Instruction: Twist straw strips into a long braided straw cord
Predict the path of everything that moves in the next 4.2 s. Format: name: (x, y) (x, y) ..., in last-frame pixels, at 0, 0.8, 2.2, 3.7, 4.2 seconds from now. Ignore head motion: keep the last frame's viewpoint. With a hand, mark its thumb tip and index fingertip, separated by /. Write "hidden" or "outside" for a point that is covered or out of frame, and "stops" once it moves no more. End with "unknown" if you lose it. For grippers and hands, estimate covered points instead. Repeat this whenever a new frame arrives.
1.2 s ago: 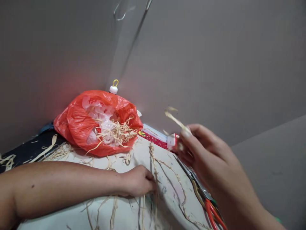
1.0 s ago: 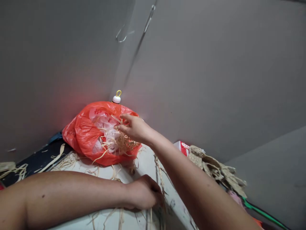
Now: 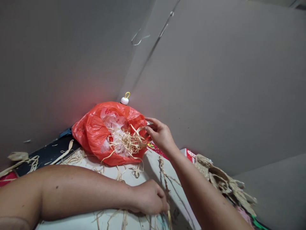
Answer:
braided straw cord: (165, 180) (165, 181) (166, 184) (166, 182) (171, 185)
flat pale straw strip: (136, 131) (138, 135) (147, 141) (181, 126) (201, 215)
left hand: (167, 209)/(169, 214) (170, 211)/(171, 216) (168, 209)/(168, 216) (169, 209)/(167, 213) (181, 204)/(171, 209)
right hand: (144, 127)/(144, 121) (137, 142)/(145, 146) (146, 148)/(154, 158) (180, 127)/(177, 125) (204, 213)/(206, 226)

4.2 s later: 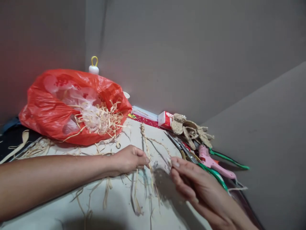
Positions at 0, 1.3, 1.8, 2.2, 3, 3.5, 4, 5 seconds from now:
flat pale straw strip: (170, 164) (154, 182) (145, 178) (150, 180) (150, 165) hidden hidden hidden
left hand: (154, 160)/(147, 167) (155, 159)/(151, 170) (155, 159)/(149, 169) (158, 159)/(148, 167) (156, 159)/(147, 167) (155, 164)/(152, 171) (150, 164)/(151, 174) (154, 171)/(155, 176)
right hand: (172, 161)/(174, 170) (155, 164)/(156, 177) (150, 161)/(151, 172) (149, 165)/(146, 162) (151, 167)/(144, 173) (151, 163)/(162, 177) (151, 162)/(152, 176) (150, 162)/(152, 178)

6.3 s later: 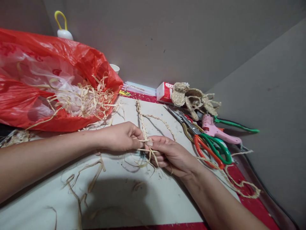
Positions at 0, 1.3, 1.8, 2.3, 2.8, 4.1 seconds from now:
left hand: (146, 147)/(141, 151) (149, 144)/(145, 152) (145, 144)/(144, 155) (146, 144)/(142, 154) (148, 143)/(143, 152) (146, 153)/(147, 161)
right hand: (147, 143)/(151, 150) (145, 146)/(147, 153) (146, 145)/(146, 157) (142, 156)/(141, 161) unknown

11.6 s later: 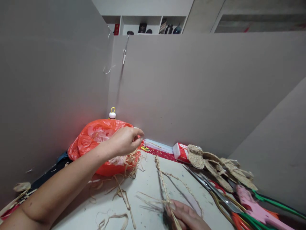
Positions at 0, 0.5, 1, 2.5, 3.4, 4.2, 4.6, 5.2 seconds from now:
braided straw cord: hidden (163, 181) (163, 181) (171, 194) (171, 191) (173, 188) stops
left hand: (139, 140)/(145, 143) (138, 140)/(140, 144) (134, 148)/(130, 152) (117, 142)/(116, 145) (147, 218)/(151, 227) (123, 162)/(122, 159) (129, 137)/(129, 138) (115, 129)/(116, 126)

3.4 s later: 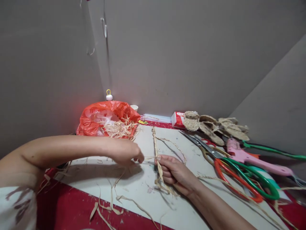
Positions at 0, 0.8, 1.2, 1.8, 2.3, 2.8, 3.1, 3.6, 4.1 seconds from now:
long thin straw strip: hidden hidden hidden hidden (124, 127) (122, 115) (133, 121) (119, 104) (113, 115)
left hand: (134, 164)/(137, 168) (119, 134)/(119, 133) (118, 113)/(119, 114) (107, 109)/(108, 107) (121, 134)/(119, 137) (124, 121)/(125, 122) (129, 127)/(126, 133) (116, 111)/(116, 115) (120, 144)/(116, 144)

